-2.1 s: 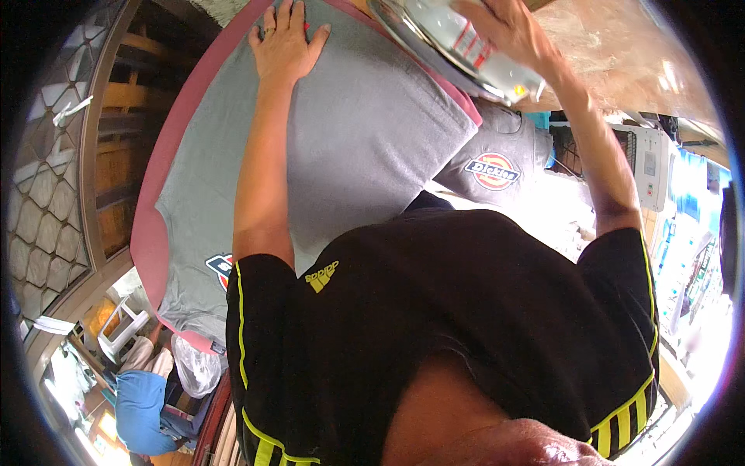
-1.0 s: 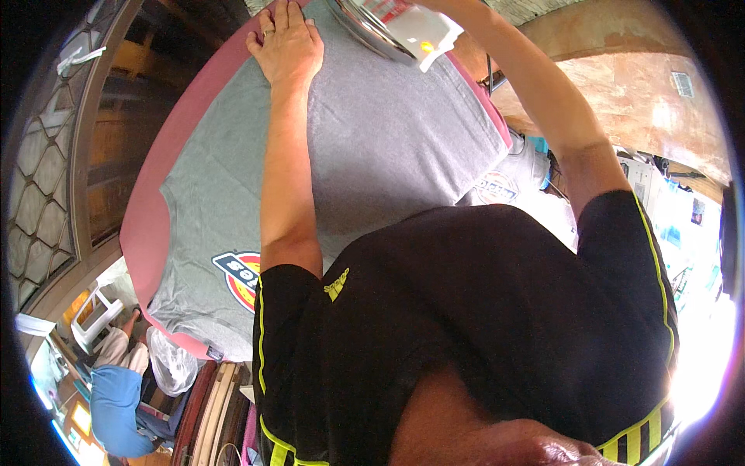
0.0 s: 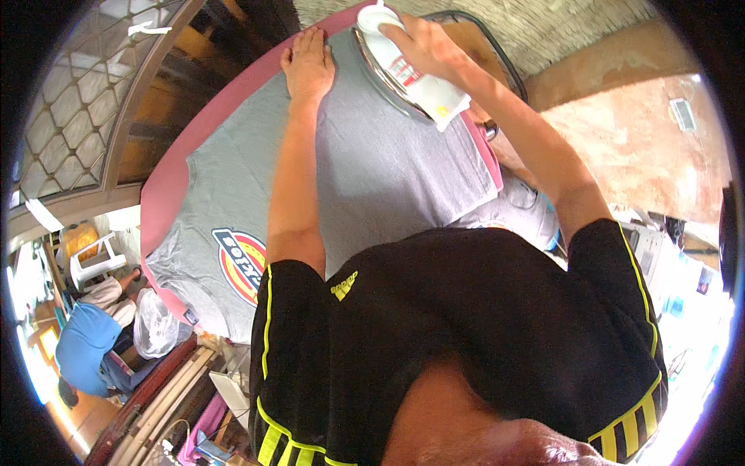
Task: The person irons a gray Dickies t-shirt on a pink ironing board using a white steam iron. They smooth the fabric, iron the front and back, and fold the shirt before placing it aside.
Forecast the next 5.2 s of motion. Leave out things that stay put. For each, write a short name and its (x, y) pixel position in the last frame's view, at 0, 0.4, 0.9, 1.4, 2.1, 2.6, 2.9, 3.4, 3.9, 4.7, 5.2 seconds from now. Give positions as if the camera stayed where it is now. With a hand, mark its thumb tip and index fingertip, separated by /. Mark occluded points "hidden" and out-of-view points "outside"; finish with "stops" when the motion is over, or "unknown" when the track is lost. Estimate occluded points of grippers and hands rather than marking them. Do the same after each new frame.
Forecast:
white steam iron: (407, 70) (397, 48) (350, 41) (238, 102) (242, 116) (234, 124) (256, 136) (238, 180) (264, 178) (324, 93) (390, 70)
gray sleeveless Dickies shirt: (328, 186) (328, 186) (309, 185) (297, 196) (306, 192) (308, 189) (312, 188) (314, 191) (321, 188) stops
left hand: (328, 47)/(320, 28) (235, 120)/(225, 115) (196, 145)/(193, 147) (193, 147)/(189, 144) (190, 155)/(185, 158) (194, 199)/(180, 192) (191, 203)/(183, 199) (188, 198)/(185, 200) (190, 189)/(184, 188) (244, 138)/(220, 126) unknown
right hand: (384, 34)/(384, 26) (372, 18)/(371, 9) (340, 28)/(338, 16) (207, 110)/(219, 87) (212, 120)/(225, 97) (203, 134)/(211, 110) (226, 148)/(228, 129) (204, 194)/(210, 172) (231, 187)/(241, 160) (282, 73)/(299, 57) (365, 25)/(383, 11)

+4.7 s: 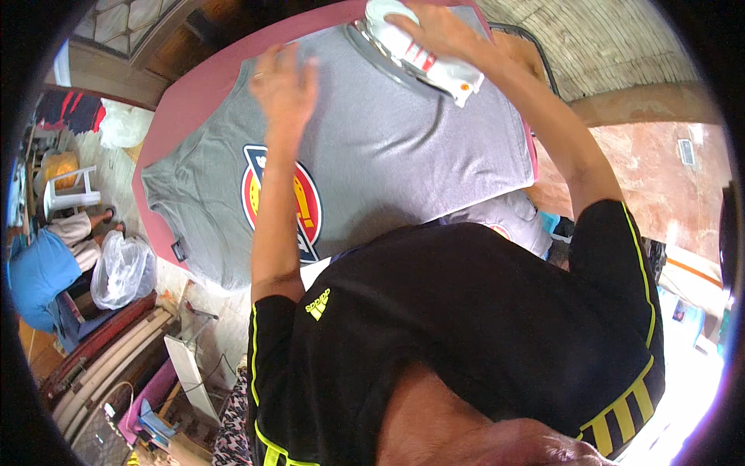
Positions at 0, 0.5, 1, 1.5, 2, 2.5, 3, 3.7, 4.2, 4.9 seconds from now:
white steam iron: (413, 54) (468, 59) (489, 67) (494, 41) (443, 43) (340, 35) (268, 73) (182, 151) (173, 153) (178, 161)
gray sleeveless Dickies shirt: (343, 157) (343, 157) (343, 157) (343, 157) (343, 157) (345, 156) (340, 153) (301, 158) (289, 165) (285, 167)
right hand: (389, 19)/(399, 15) (464, 15)/(477, 11) (481, 32)/(489, 26) outside (421, 19)/(426, 16) (309, 25)/(313, 17) (256, 67)/(252, 54) (146, 161)/(153, 133) (136, 174)/(143, 146) (145, 173)/(153, 145)

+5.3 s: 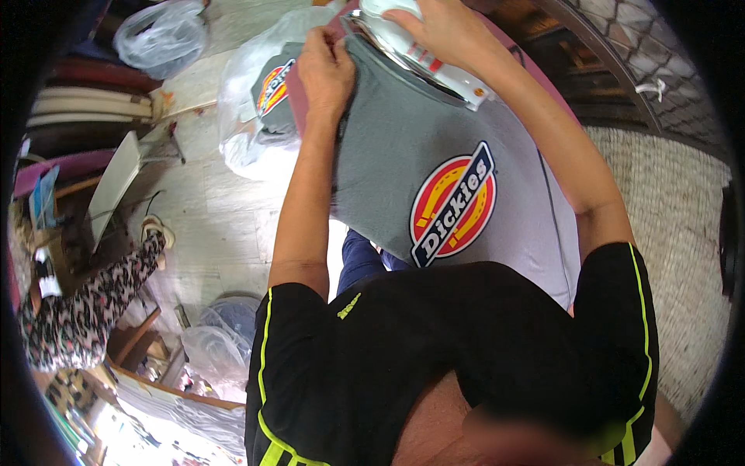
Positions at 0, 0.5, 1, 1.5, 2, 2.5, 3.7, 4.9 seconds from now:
white steam iron: (414, 56) (458, 61) (644, 171) (520, 112) (449, 69) (411, 50) (556, 196) (554, 145)
gray sleeveless Dickies shirt: (460, 181) (484, 194) (492, 199) (492, 199) (478, 192) (459, 184) (479, 211) (479, 211)
left hand: (342, 41)/(334, 35) (342, 31)/(332, 26) (438, 60)/(394, 16) (427, 55)/(388, 11) (379, 29)/(359, 1) (344, 34)/(334, 35) (523, 328)/(526, 321) (475, 92)/(482, 60)
right hand: (390, 14)/(419, 9) (445, 28)/(456, 21) (653, 146)/(660, 134) (533, 105)/(537, 89) (440, 35)/(456, 27) (381, 6)/(391, 4) (576, 188)/(584, 171) (579, 134)/(584, 127)

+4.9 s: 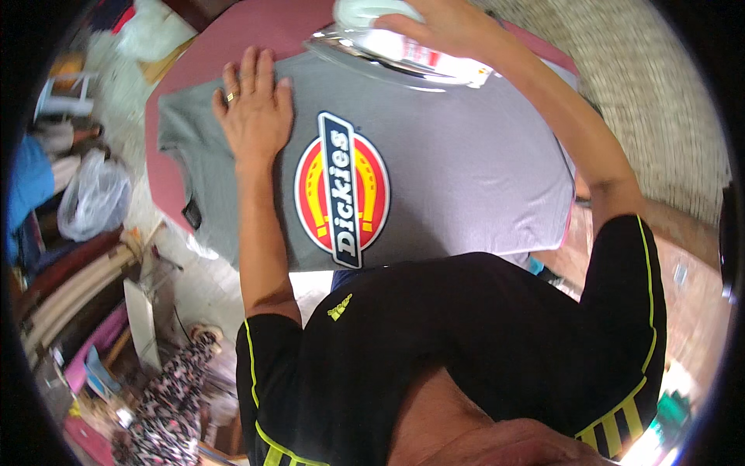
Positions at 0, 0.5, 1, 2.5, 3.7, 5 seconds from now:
white steam iron: (402, 49) (487, 93) (524, 120) (560, 135) (586, 164) (586, 164)
left hand: (281, 81)/(264, 52) (310, 71)/(288, 39) (397, 68)/(377, 26) (508, 42)/(504, 25) (533, 61)/(526, 50) (505, 35)/(497, 18)
right hand: (383, 26)/(398, 11) (488, 68)/(494, 57) (532, 103)/(541, 86) (581, 116)/(572, 122) (503, 265)/(504, 263) (453, 403)/(447, 405)

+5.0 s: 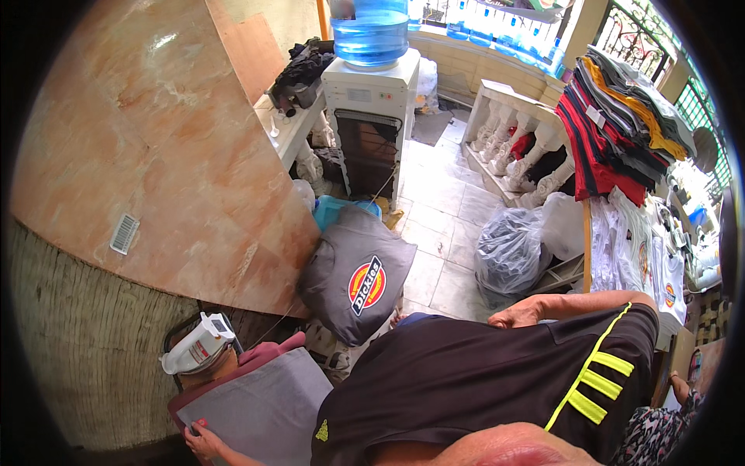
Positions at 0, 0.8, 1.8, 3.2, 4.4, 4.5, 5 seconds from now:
left hand: (190, 424)/(185, 430) (191, 427)/(186, 432) (329, 412)/(327, 406) (374, 364)/(373, 361) (426, 440)/(424, 437) (393, 447)/(390, 445) outside
right hand: (500, 351)/(508, 341) (482, 346)/(490, 337) (467, 324)/(466, 322) (460, 285)/(452, 295) (373, 290)/(371, 293) (344, 310)/(340, 312) (222, 422)/(212, 428)

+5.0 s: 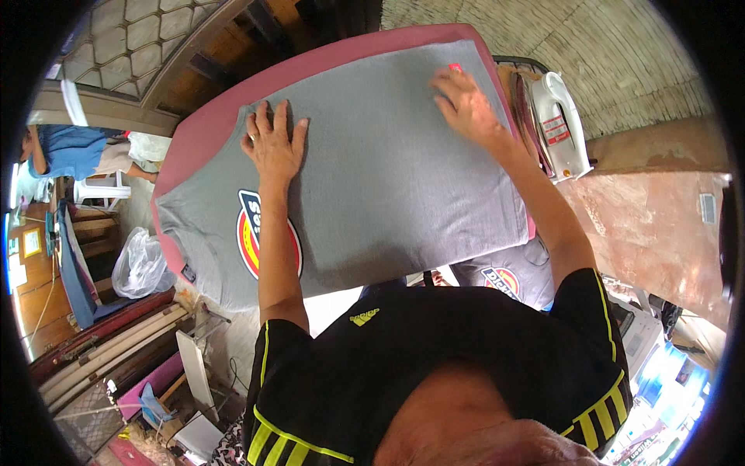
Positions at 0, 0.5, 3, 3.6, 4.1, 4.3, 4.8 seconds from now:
gray sleeveless Dickies shirt: (355, 175) (343, 193) (205, 264) (378, 254) (362, 217) (360, 191) (362, 184)
left hand: (305, 123)/(285, 102) (445, 187)/(421, 145) unknown
right hand: (441, 98)/(435, 80) (459, 61)/(456, 48) (713, 162)/(706, 133) (515, 324)/(514, 318) (512, 246)/(515, 230) (509, 170)/(518, 156) (507, 174)/(510, 164)

